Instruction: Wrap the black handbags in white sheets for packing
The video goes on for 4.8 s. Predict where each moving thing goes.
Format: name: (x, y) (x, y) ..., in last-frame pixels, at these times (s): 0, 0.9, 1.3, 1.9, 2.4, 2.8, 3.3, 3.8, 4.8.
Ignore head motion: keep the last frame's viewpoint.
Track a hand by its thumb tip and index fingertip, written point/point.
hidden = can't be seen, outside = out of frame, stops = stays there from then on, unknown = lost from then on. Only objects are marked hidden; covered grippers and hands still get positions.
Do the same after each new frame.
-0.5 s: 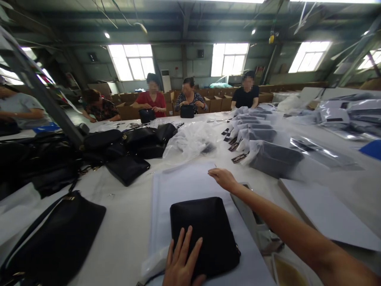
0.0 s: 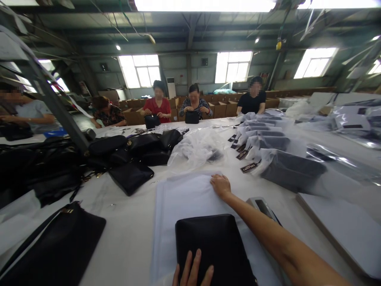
white wrapping sheet: (205, 214) (210, 210) (216, 226) (220, 257) (215, 258) (213, 255) (215, 255) (215, 253) (214, 251)
right hand: (212, 181)/(210, 181) (222, 192)/(218, 193) (232, 217)/(221, 205) (274, 274)/(253, 263) outside/(234, 284) outside outside outside outside

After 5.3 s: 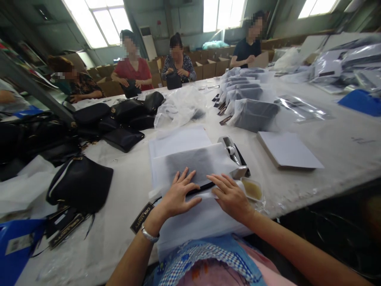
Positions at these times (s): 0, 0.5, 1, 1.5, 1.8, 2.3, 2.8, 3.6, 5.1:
left hand: (199, 199)/(199, 190) (191, 196)/(192, 188) (182, 183)/(182, 182) (171, 177)/(169, 175) (188, 183)/(193, 177) (196, 189)/(198, 176) (194, 189)/(198, 177) stops
right hand: (217, 193)/(211, 194) (206, 177)/(208, 178) (205, 172)/(208, 172) (204, 171)/(208, 170) (204, 170)/(207, 168) (233, 156)/(232, 152) (239, 160)/(237, 162) (252, 172)/(251, 174) (238, 161)/(238, 165)

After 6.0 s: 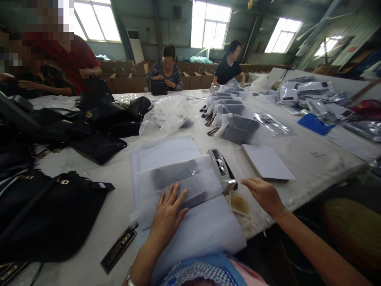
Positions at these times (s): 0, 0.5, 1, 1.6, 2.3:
black handbag: (179, 184) (182, 187) (180, 188) (178, 188) (171, 156)
white wrapping sheet: (179, 184) (179, 188) (178, 189) (178, 189) (173, 154)
left hand: (182, 207)/(186, 191) (165, 195)/(157, 178) (164, 196)/(155, 178) (172, 195)/(172, 180) (155, 161)/(135, 152)
right hand: (245, 184)/(240, 182) (180, 191)/(185, 191) unknown

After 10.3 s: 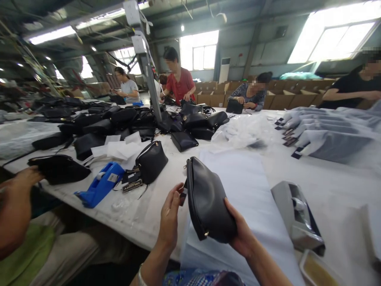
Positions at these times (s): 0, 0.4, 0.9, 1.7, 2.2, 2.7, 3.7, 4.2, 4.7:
black handbag: (208, 202) (202, 210) (196, 210) (190, 218) (195, 214) (201, 217) (197, 222) (189, 227) (183, 228)
left hand: (176, 193)/(182, 185) (191, 201)/(192, 187) (182, 202)/(182, 186) (189, 188)/(189, 178) (190, 182)/(194, 179) (197, 195)/(201, 194) (185, 209)/(196, 206) (186, 237)/(190, 229) (181, 247)/(181, 234)
right hand: (224, 200)/(209, 205) (213, 204)/(210, 188) (212, 197)/(211, 182) (195, 212)/(197, 191) (198, 216)/(200, 193) (205, 219)/(205, 197) (206, 222)/(209, 196) (214, 222)/(202, 208) (198, 237)/(189, 226)

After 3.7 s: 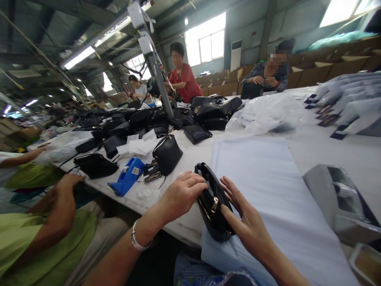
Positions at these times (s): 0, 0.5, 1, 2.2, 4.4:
black handbag: (213, 203) (206, 208) (200, 210) (197, 213) (193, 212)
left hand: (201, 191)/(212, 189) (203, 217)/(206, 210) (199, 227)/(199, 216) (198, 226)/(197, 227) (189, 201)/(194, 204)
right hand: (223, 204)/(224, 179) (231, 203)/(217, 189) (216, 218)/(206, 207) (223, 219)/(220, 224) (217, 215)/(210, 213)

